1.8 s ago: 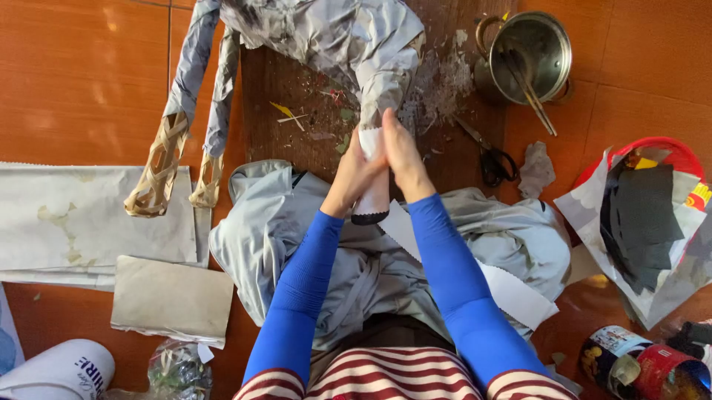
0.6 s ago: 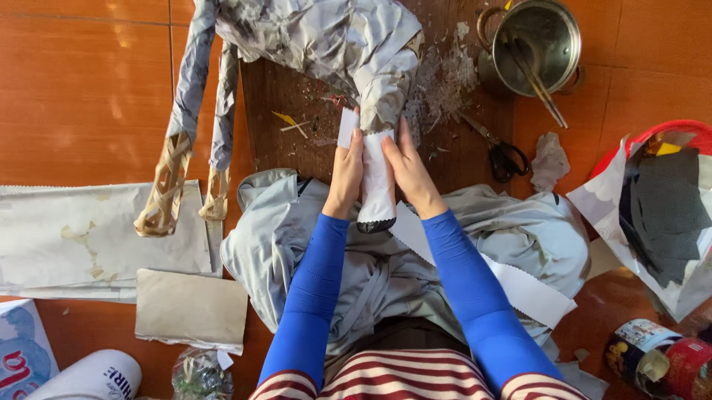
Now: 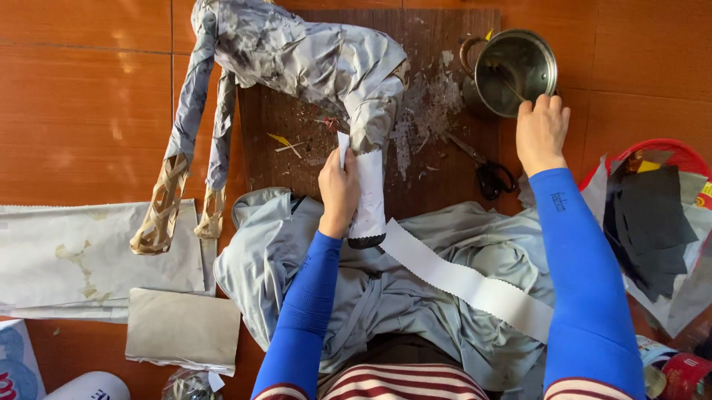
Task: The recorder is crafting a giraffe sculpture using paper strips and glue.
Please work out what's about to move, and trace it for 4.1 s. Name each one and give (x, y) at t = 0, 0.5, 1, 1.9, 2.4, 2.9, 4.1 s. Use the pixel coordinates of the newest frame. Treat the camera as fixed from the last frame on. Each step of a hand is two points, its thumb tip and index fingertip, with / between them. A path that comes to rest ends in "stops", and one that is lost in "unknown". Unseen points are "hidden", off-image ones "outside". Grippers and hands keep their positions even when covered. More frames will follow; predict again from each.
paper-covered bamboo giraffe sculpture: (306, 58) (307, 52) (315, 55) (334, 63) (327, 61) (336, 57) (316, 36)
wooden glue brush: (512, 89) (481, 114) (369, 189) (468, 126) (493, 118) (514, 112) (514, 112)
white serrated paper strip: (367, 189) (372, 182) (376, 183) (392, 175) (391, 172) (394, 189) (379, 167)
left hand: (349, 151)/(350, 146) (335, 144)/(342, 127) (320, 148)/(343, 130) (318, 152)/(347, 133) (331, 149)/(361, 137) (337, 145)/(368, 135) (364, 151)/(373, 137)
right hand: (527, 115)/(528, 112) (500, 168)/(492, 158) (407, 231)/(398, 212) (480, 188)/(479, 169) (395, 170)/(392, 146) (355, 175)/(367, 172) (371, 132)/(378, 138)

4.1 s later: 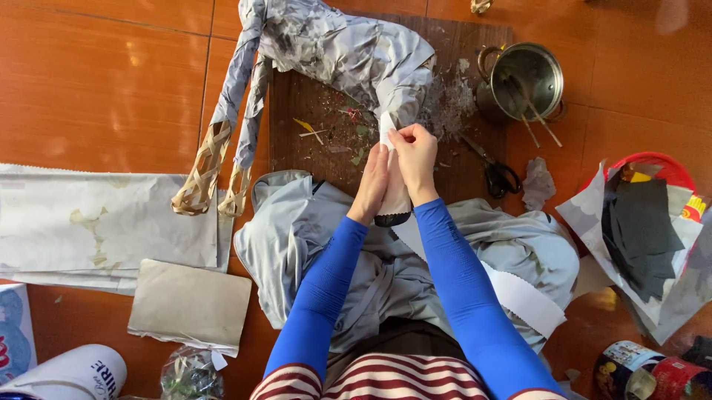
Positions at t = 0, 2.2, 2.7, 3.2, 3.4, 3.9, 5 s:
paper-covered bamboo giraffe sculpture: (339, 53) (400, 33) (390, 34) stops
white serrated paper strip: (393, 172) (474, 108) stops
black paper sheet: hidden hidden hidden (649, 228) (649, 228) (647, 220) (625, 222)
right hand: (390, 130)/(396, 137) (518, 164)/(503, 153) (610, 227)/(598, 216) (639, 249)/(631, 261) (621, 234)/(630, 231) (604, 195)/(617, 198) (671, 219)/(675, 224)

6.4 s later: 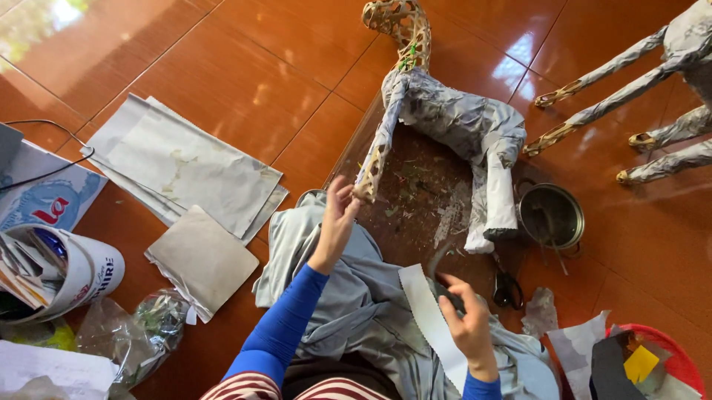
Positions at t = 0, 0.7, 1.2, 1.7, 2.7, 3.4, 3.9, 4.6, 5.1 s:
paper-covered bamboo giraffe sculpture: (454, 117) (454, 117) (454, 117) (454, 117) (454, 117) (454, 117) (454, 117) (479, 138) (481, 137)
black paper sheet: (441, 267) (394, 270) (401, 273) (403, 253) (385, 201) (402, 222) (406, 223) (401, 216) (398, 219)
left hand: (358, 200)/(348, 180) (393, 262)/(397, 248) (397, 264)/(403, 256) (379, 247)/(369, 219) (390, 216)/(390, 208) (399, 198)/(392, 189) (410, 204)/(407, 192) (409, 198)/(408, 199) (403, 197)/(408, 201)
right hand: (444, 295)/(449, 290) (508, 235)/(483, 226) (456, 247)/(439, 239) (428, 259)/(427, 246) (410, 196)/(417, 201) (405, 201)/(412, 202) (432, 208)/(425, 204) (419, 215)/(424, 210) (410, 207)/(417, 205)

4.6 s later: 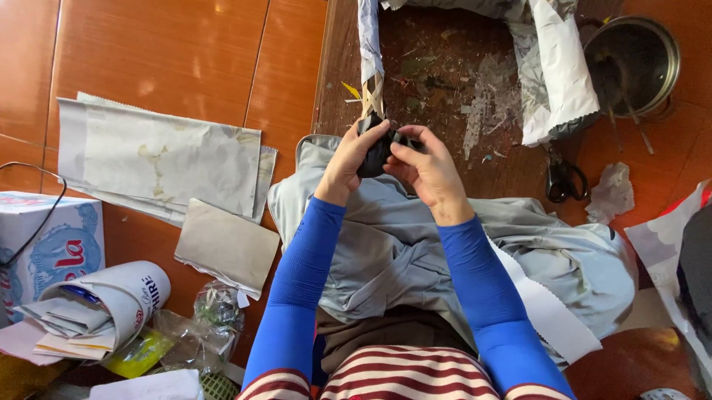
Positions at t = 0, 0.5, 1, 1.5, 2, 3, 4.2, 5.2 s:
paper-covered bamboo giraffe sculpture: (456, 7) (460, 4) (544, 86) outside outside (408, 37) (447, 28) (447, 28)
black paper sheet: (378, 148) (375, 153) (367, 151) (363, 165) (350, 167) (374, 186) (392, 196) (392, 196)
long white serrated paper strip: (528, 294) (528, 294) (528, 294) (520, 312) outside (578, 175) (404, 214) (452, 196)
left hand: (382, 122)/(385, 122) (375, 123)/(385, 124) (367, 111)/(380, 119) (362, 127)/(377, 127) (344, 125)/(360, 123) (363, 144)/(385, 154) (366, 167)/(372, 169) (380, 172)/(379, 155)
right hand: (398, 143)/(403, 133) (383, 137)/(391, 132) (419, 162)/(422, 155) (460, 235)/(467, 223) (673, 98)/(673, 96) (613, 80)/(609, 54) (438, 176)/(415, 198) (426, 170)/(423, 170)

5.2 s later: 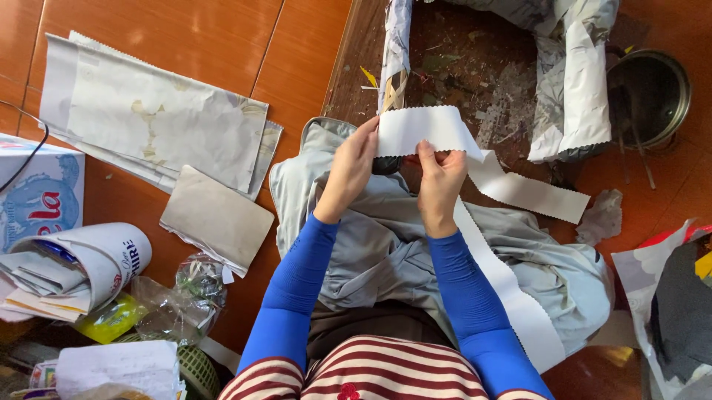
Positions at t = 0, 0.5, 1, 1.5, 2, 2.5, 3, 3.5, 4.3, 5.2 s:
paper-covered bamboo giraffe sculpture: (512, 13) (533, 23) (539, 15) outside outside outside outside outside outside outside
black paper sheet: (386, 164) (392, 168) (390, 164) (386, 157) (381, 158) (380, 163) (372, 156) (390, 158) stops
long white serrated paper strip: (467, 150) (467, 147) (452, 142) (359, 85) (351, 101) (339, 83) (482, 106) (438, 118) (395, 113) (391, 97)
left hand: (376, 134)/(377, 117) (405, 148)/(385, 111) (383, 132)/(384, 104) (348, 112)/(288, 73) (347, 138)/(361, 168) (314, 39)/(255, 2) (457, 123)/(487, 93) (398, 127)/(381, 99) (387, 130)/(348, 79) (393, 107)/(369, 71)
right hand: (423, 139)/(420, 140) (423, 127)/(410, 121) (385, 107)/(375, 110) (385, 104)/(378, 92) (379, 104)/(377, 93) (372, 107)/(386, 89) (400, 119)/(398, 134) (407, 127)/(399, 136) (376, 101)/(372, 84) (401, 106)/(393, 104)

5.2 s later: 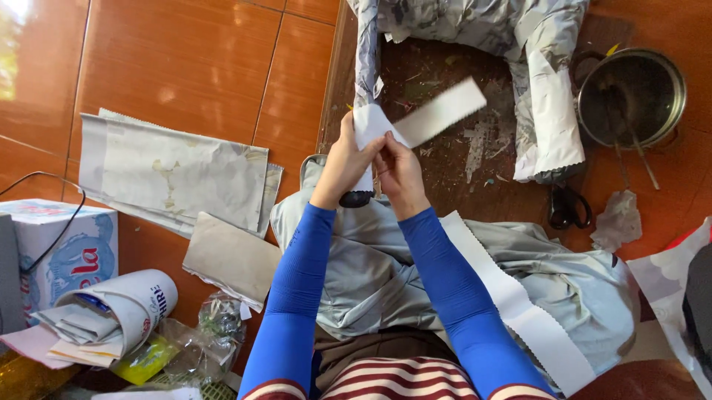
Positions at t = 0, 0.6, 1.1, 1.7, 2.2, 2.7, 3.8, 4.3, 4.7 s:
paper-covered bamboo giraffe sculpture: (462, 22) (457, 16) (463, 20) (469, 22) (469, 22) (466, 20) (470, 11) (470, 1) outside
long white serrated paper strip: (380, 128) (356, 145) (359, 114) (376, 107) (363, 159) (360, 150) (365, 158) (365, 132) (351, 114)
left hand: (380, 139)/(354, 109) (382, 155)/(345, 105) (361, 56)/(327, 12) (385, 121)/(351, 86) (373, 121)/(350, 91) (360, 90)/(296, 54) (376, 104)/(351, 48) (356, 43)/outside (352, 34)/(350, 14)
right hand: (393, 133)/(386, 132) (363, 99)/(350, 109) (350, 117)/(380, 94) (410, 110)/(398, 107) (358, 100)/(367, 111) (365, 91)/(355, 91) (360, 49)/(352, 60) (387, 56)/(397, 36) (622, 123)/(627, 121)

